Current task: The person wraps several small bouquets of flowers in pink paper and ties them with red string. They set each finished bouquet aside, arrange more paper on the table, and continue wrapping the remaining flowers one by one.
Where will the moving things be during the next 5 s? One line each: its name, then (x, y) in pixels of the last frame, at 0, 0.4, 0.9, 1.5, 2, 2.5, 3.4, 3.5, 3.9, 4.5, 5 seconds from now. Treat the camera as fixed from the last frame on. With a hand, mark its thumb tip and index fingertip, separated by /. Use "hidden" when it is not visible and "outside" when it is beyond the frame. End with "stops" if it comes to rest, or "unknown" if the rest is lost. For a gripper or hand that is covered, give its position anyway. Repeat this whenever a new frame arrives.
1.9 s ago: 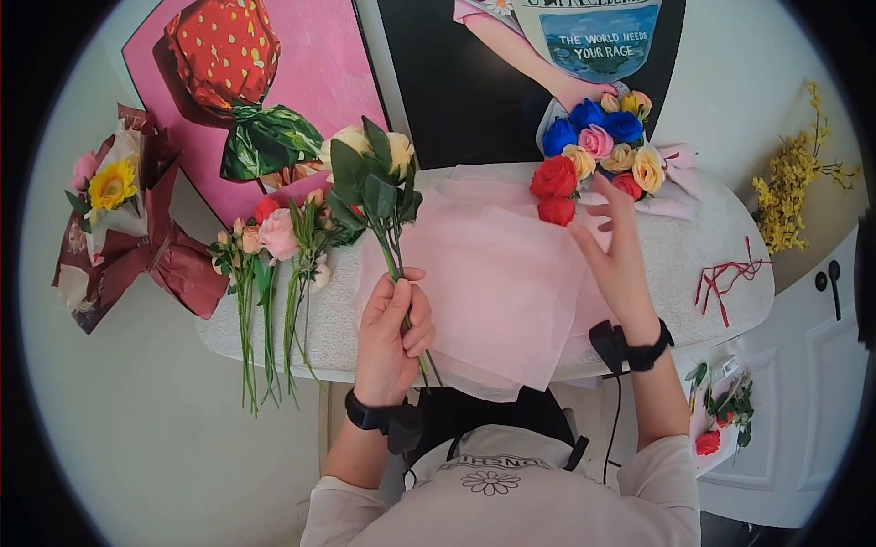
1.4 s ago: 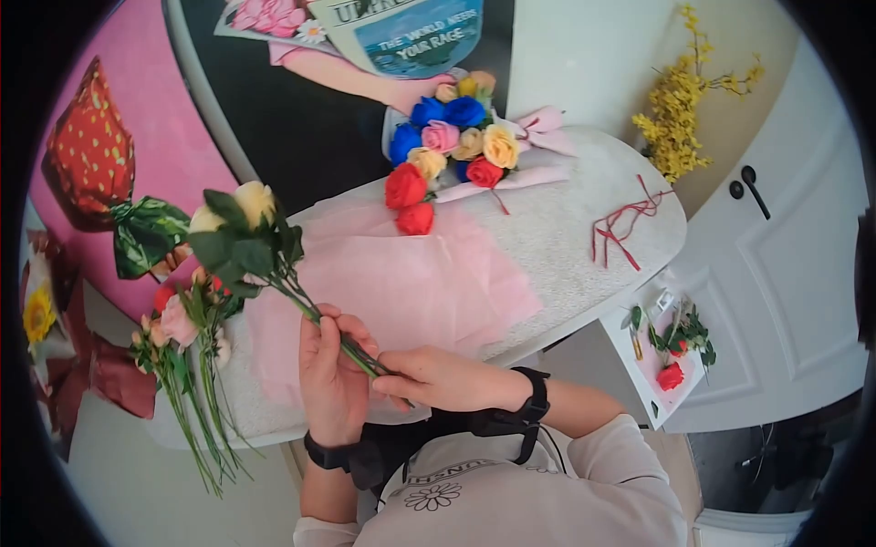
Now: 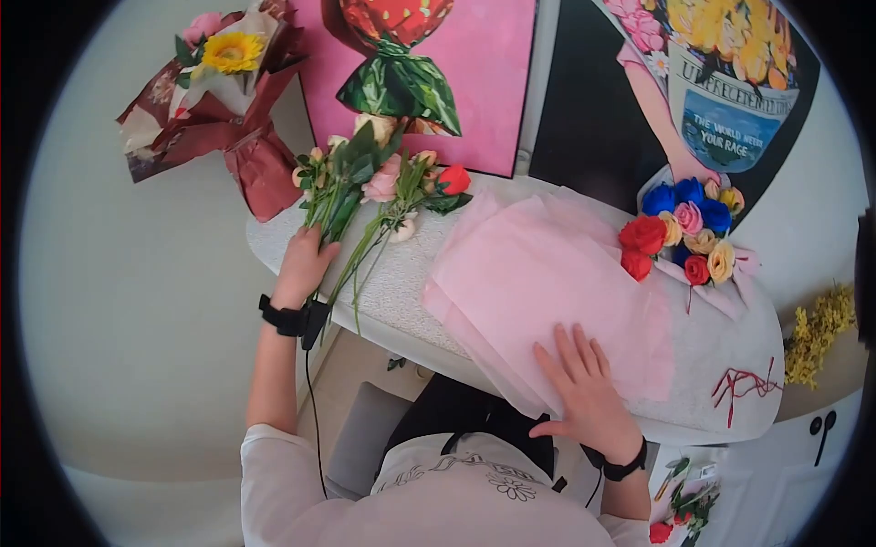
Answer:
bunch of cream roses with green leaves: (342, 191) (350, 188) (357, 182) stops
bunch of red roses: (643, 250) (643, 250) (643, 250) (679, 182) (592, 167) (625, 189) (620, 226) (616, 223) (618, 210) (606, 205) (615, 195)
pale pink wrapping paper sheet: (701, 283) (701, 283) (697, 285) (711, 269) (607, 291) (587, 322) (580, 340) (579, 339) (583, 333) (576, 329) (584, 327)
red string: (688, 295) (688, 295) (689, 298) (711, 280) (608, 295) (573, 309) (570, 323) (572, 323) (578, 318) (572, 316) (572, 309)
left hand: (335, 246)/(321, 234) (328, 249)/(314, 225) (448, 378)/(505, 325) (530, 377)/(577, 339) (604, 334)/(607, 311) (583, 333)/(591, 336) (584, 353)/(588, 353) (581, 354)/(588, 354) (578, 348)/(594, 345) (576, 336)/(582, 325) (568, 314)/(588, 343)
right hand: (542, 420)/(541, 349) (573, 407)/(556, 352) (710, 307)/(709, 290) (706, 304)/(704, 298) (582, 342)/(618, 295) (601, 326)/(612, 309) (595, 337)/(603, 330) (593, 341)/(601, 333) (620, 320)/(622, 315) (590, 349)/(597, 347) (595, 331)/(602, 319)

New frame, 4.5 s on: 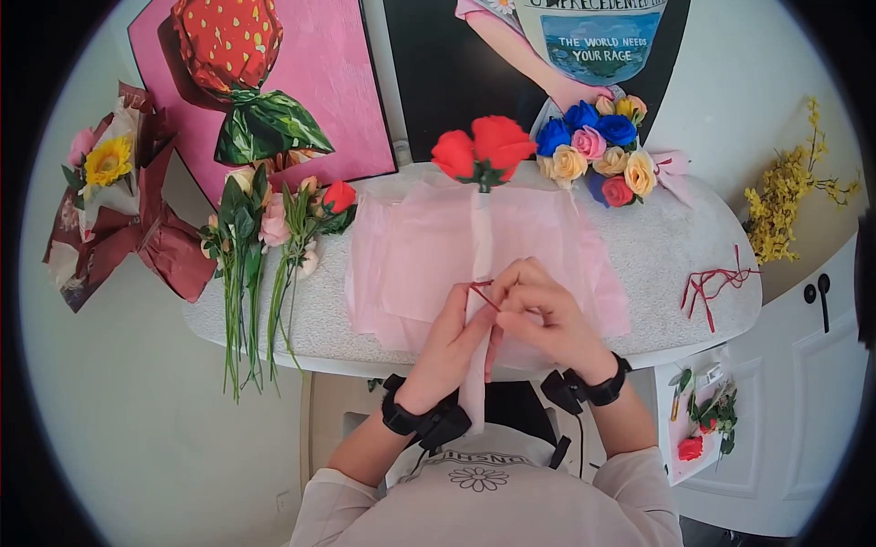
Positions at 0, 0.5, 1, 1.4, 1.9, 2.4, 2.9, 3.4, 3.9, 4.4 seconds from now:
bunch of red roses: (485, 164) (489, 150) (495, 161) (518, 169) (501, 167) (516, 170) (516, 169) (523, 174) (498, 174) (518, 174)
pale pink wrapping paper sheet: (478, 305) (480, 301) (485, 310) (484, 312) (481, 312) (489, 319) stops
red string: (482, 289) (476, 283) (481, 296) (489, 297) (482, 297) (494, 306) (499, 300) (500, 304) (492, 298) (501, 300)
left hand: (489, 309)/(495, 294) (464, 293)/(499, 314) (467, 296)/(487, 344) (487, 311)/(496, 340) (491, 317)/(482, 353) (498, 339)/(506, 353) (501, 325)/(511, 316) (494, 326)/(507, 325) (494, 320)/(500, 340) (495, 324)/(509, 331)
right hand: (504, 319)/(511, 314) (503, 298)/(504, 284) (506, 305)/(511, 297) (511, 317)/(520, 308) (507, 306)/(510, 296) (511, 317)/(517, 305) (515, 310)/(517, 299) (518, 312)/(521, 299) (511, 306)/(512, 294) (515, 308)/(520, 293)

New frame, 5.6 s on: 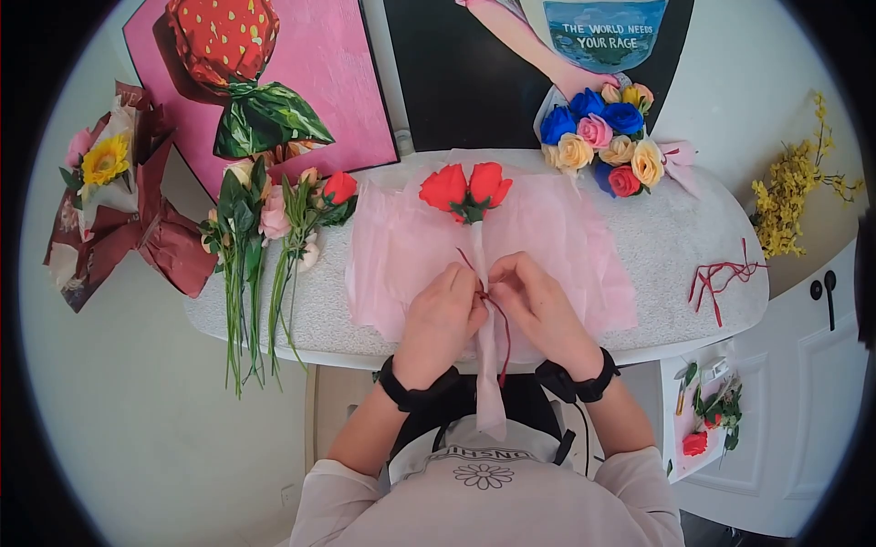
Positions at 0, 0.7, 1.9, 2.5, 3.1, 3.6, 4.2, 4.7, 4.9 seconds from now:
bunch of red roses: (469, 202) (482, 197) (468, 161) (440, 201) (441, 198) (447, 205) (457, 208) (462, 209) (463, 210)
pale pink wrapping paper sheet: (486, 323) (501, 322) (509, 312) (501, 328) (491, 329) (481, 325) (478, 335) (461, 334) (470, 331)
red string: (487, 297) (489, 289) (503, 301) (491, 312) (475, 307) (480, 298) (473, 305) (462, 293) (427, 303)
left hand: (476, 301)/(472, 290) (473, 288)/(475, 284) (483, 307)/(481, 293) (478, 315)/(478, 279) (473, 299)/(478, 274) (465, 303)/(455, 251) (453, 302)/(451, 258) (451, 294)/(444, 266) (411, 291)/(396, 273)
right hand: (495, 296)/(500, 281) (489, 314)/(496, 252) (505, 324)/(485, 249) (499, 328)/(488, 254) (490, 305)/(495, 290) (481, 302)/(488, 293) (484, 311)/(490, 296) (477, 309)/(477, 292) (485, 302)/(485, 288)

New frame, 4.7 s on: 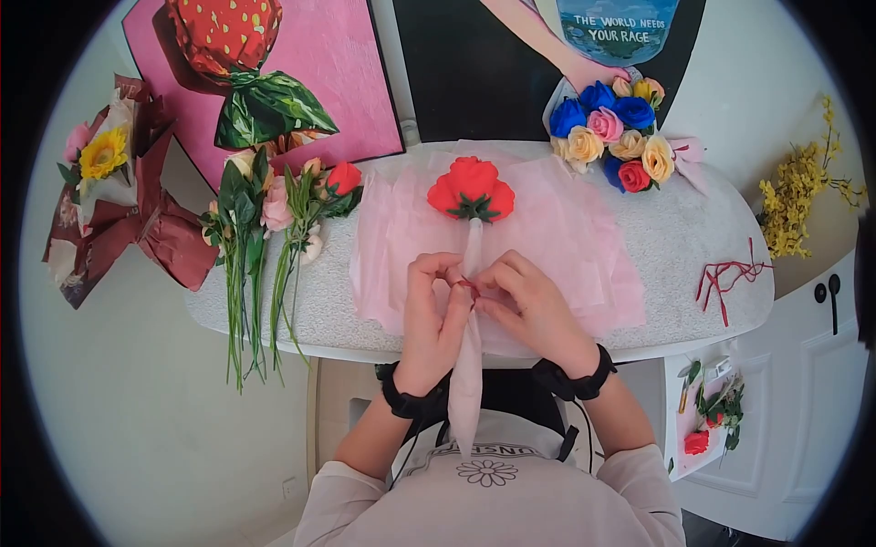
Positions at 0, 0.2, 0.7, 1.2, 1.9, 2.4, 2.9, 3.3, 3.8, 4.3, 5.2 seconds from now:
bunch of red roses: (472, 202) (473, 203) (503, 203) (473, 202) (482, 188) (539, 177) (522, 166) (560, 147) (532, 158) (522, 148) (426, 171)
pale pink wrapping paper sheet: (469, 331) (478, 328) (503, 326) (480, 327) (491, 320) (517, 324) (488, 300) (511, 291) (496, 293) (491, 296) (501, 304)
red string: (472, 290) (435, 301) (580, 268) (713, 216) (722, 245) stops
left hand: (460, 290)/(453, 260) (420, 287)/(405, 268) (454, 299)/(448, 268) (486, 309)/(460, 277) (506, 341)/(485, 273) (516, 346)/(495, 260) (493, 322)/(480, 270) (502, 322)/(489, 279) (501, 320)/(490, 290) (507, 313)/(498, 290) (494, 303)/(498, 257)
right hand: (486, 305)/(486, 288) (493, 297)/(494, 283) (622, 277)/(605, 291) (730, 234)/(738, 223) (505, 291)/(498, 267) (538, 264)/(510, 256) (490, 311)/(488, 278) (524, 276)/(508, 251) (500, 292)/(502, 287) (520, 279)/(529, 283) (529, 278)/(528, 273)

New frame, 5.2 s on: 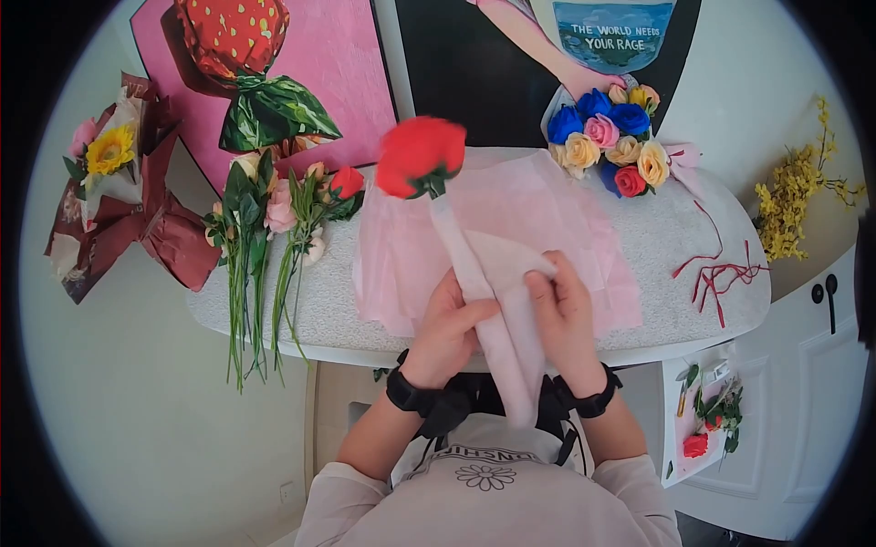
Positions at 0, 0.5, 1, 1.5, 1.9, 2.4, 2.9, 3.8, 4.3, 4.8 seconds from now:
bunch of red roses: (428, 174) (463, 197) (439, 176) (429, 165) (454, 178) (381, 197) (270, 172) (299, 179) stops
pale pink wrapping paper sheet: (500, 302) (500, 330) (536, 310) (545, 300) (556, 316) (521, 294) (485, 254) (484, 243) (468, 238) (468, 238)
left hand: (493, 301)/(497, 258) (490, 290)/(499, 267) (473, 300)/(486, 248) (472, 275)/(480, 249) (467, 279)/(474, 248) (414, 282)/(417, 245) (289, 227)/(292, 218) (309, 273)/(289, 213) (530, 367)/(533, 299) (529, 366)/(533, 303)
right hand: (527, 277)/(526, 272) (527, 277)/(522, 264) (614, 242)/(602, 231) (639, 240)/(627, 229) (665, 241)/(653, 230) (636, 205)/(624, 197) (590, 189)/(583, 181) (552, 195)/(558, 158) (676, 166)/(680, 156) (667, 191)/(676, 171)

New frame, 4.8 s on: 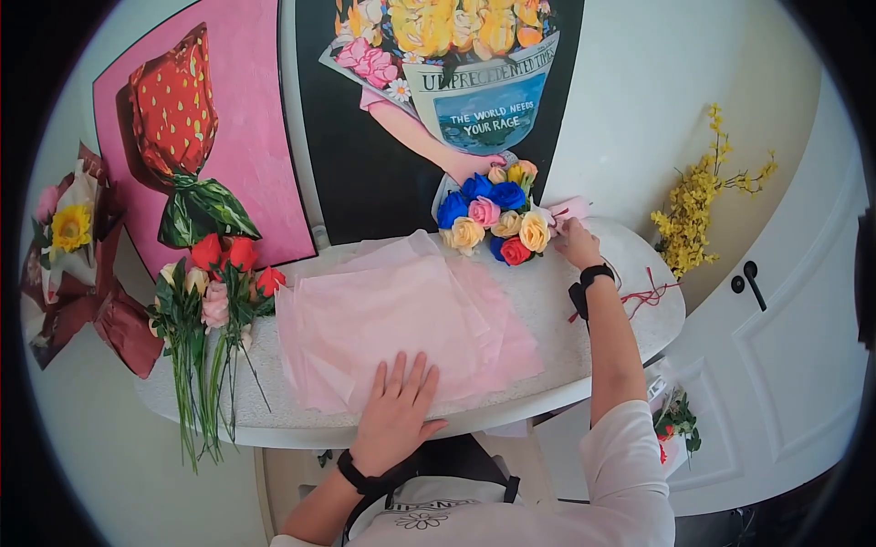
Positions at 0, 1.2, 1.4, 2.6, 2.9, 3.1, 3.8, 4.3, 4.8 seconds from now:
blue, white and peach bouquet in pink paper: (553, 212) (401, 309) (393, 318) (375, 328) (398, 326) (401, 328) (399, 327) (412, 335) (393, 339)
left hand: (443, 424)/(433, 371) (420, 378)/(405, 339) (409, 384)/(393, 346) (375, 371)/(392, 369) (403, 379)/(393, 357) (406, 382)/(397, 361) (399, 380)/(392, 359) (405, 385)/(400, 362) (388, 370)/(412, 372)
right hand: (557, 247)/(563, 226) (414, 331)/(404, 321) (406, 339)/(398, 339) (450, 322)/(465, 313) (409, 365)/(407, 345) (416, 367)/(410, 350) (416, 361)/(412, 353) (421, 371)/(425, 361) (413, 361)/(413, 353)

